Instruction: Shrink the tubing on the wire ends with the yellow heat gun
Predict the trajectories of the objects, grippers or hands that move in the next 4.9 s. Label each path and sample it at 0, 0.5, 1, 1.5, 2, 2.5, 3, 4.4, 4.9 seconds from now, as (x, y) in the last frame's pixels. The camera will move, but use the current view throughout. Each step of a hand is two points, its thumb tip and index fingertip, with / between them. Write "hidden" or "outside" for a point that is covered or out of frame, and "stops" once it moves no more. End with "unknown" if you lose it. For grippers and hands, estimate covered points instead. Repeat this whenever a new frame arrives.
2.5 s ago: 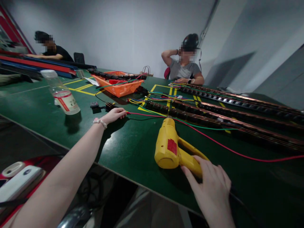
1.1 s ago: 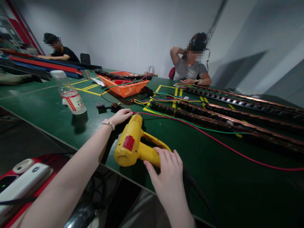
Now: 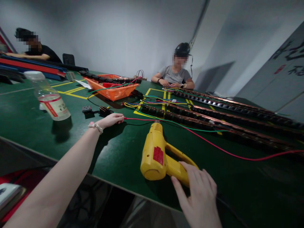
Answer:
yellow heat gun: (161, 156) (126, 157) (129, 153) (157, 149) (163, 147) (134, 150) (123, 153) (155, 147) (155, 147)
right hand: (174, 176)/(179, 164) (141, 174)/(143, 160) (146, 169)/(149, 156) (171, 165)/(175, 155) (174, 165)/(180, 156) (147, 167)/(151, 156) (138, 168)/(142, 156) unknown

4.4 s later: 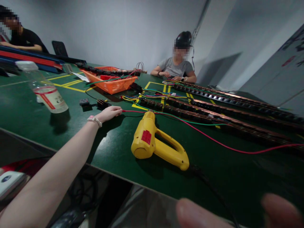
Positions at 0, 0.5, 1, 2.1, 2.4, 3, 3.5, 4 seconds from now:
yellow heat gun: (153, 141) (153, 141) (153, 141) (117, 143) (121, 142) (144, 137) (156, 137) (132, 139)

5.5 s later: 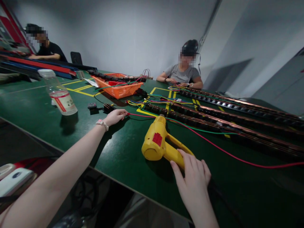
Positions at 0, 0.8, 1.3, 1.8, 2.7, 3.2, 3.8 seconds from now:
yellow heat gun: (161, 142) (128, 142) (132, 143) (151, 140) (129, 143) (139, 152) (152, 161)
long red wire: (203, 137) (202, 137) (202, 137) (199, 136) (203, 137) (206, 144) (206, 144)
left hand: (128, 114)/(127, 116) (128, 114)/(128, 116) (128, 114)/(129, 114) (128, 114)/(128, 115) (128, 115)/(128, 115) (137, 109)/(138, 108) (149, 113)/(149, 104)
right hand: (173, 161)/(177, 152) (142, 159)/(146, 148) (147, 159)/(150, 148) (163, 158)/(168, 149) (145, 161)/(147, 148) (155, 170)/(157, 157) (166, 184)/(172, 165)

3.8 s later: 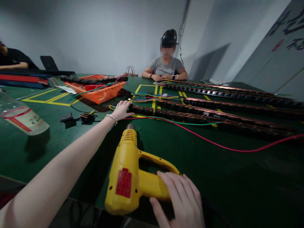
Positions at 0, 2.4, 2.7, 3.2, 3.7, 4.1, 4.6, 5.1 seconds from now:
yellow heat gun: (134, 174) (136, 177) (133, 175) (138, 178) (152, 184) (154, 180) (118, 180) (109, 179)
long green wire: (176, 122) (176, 122) (176, 122) (163, 135) (165, 136) (169, 138) (170, 137) (165, 136)
long black wiring harness strip: (204, 120) (194, 130) (193, 132) (191, 136) stops
left hand: (134, 114)/(133, 105) (112, 121)/(107, 121) (94, 114)/(92, 121) (97, 120)/(96, 127) (103, 123)/(99, 129) (110, 129)/(103, 135) (108, 128)/(110, 131) (100, 136)/(99, 136)
right hand: (154, 196)/(158, 173) outside (144, 201)/(151, 172) (142, 209)/(158, 176) (177, 200)/(173, 182) (177, 188)/(173, 183) (138, 182)/(138, 182) (127, 185)/(131, 179)

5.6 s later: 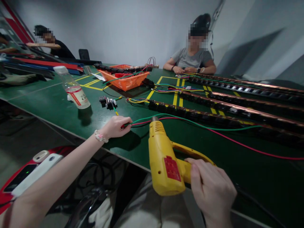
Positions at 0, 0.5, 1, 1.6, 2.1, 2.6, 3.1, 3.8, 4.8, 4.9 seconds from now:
yellow heat gun: (170, 161) (198, 180) (187, 178) (160, 149) (160, 125) (155, 128) (136, 150) (137, 151) (171, 147) (166, 146)
long red wire: (216, 132) (216, 136) (211, 136) stops
long green wire: (192, 122) (191, 129) (190, 128) (189, 127) (190, 120) (186, 118) (183, 118) (182, 121) (183, 117) (183, 117)
left hand: (130, 125)/(130, 126) (121, 146)/(123, 147) (120, 128)/(122, 126) (112, 123)/(116, 123) (120, 120)/(122, 120) (122, 120)/(122, 123) (119, 118)/(120, 119) (116, 116)/(117, 116) (118, 116)/(120, 120) (119, 117)/(120, 121)
right hand: (195, 165)/(187, 161) (231, 186)/(217, 176) (218, 185)/(204, 175) (179, 150)/(175, 150) (171, 126)/(171, 129) (148, 142)/(159, 117) (132, 186)/(136, 137) (134, 188)/(139, 138) (160, 168)/(179, 145) (154, 168)/(174, 146)

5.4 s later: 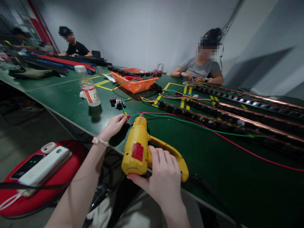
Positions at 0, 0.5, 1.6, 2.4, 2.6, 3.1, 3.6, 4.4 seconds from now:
yellow heat gun: (143, 149) (141, 150) (183, 149) (144, 147) (139, 148) (152, 149) (186, 151) (152, 147)
right hand: (129, 175)/(150, 148) (130, 176)/(148, 148) (177, 169)/(190, 148) (132, 172)/(152, 147) (126, 173)/(146, 147) (144, 177)/(160, 149) (178, 171)/(194, 153) (141, 169)/(160, 148)

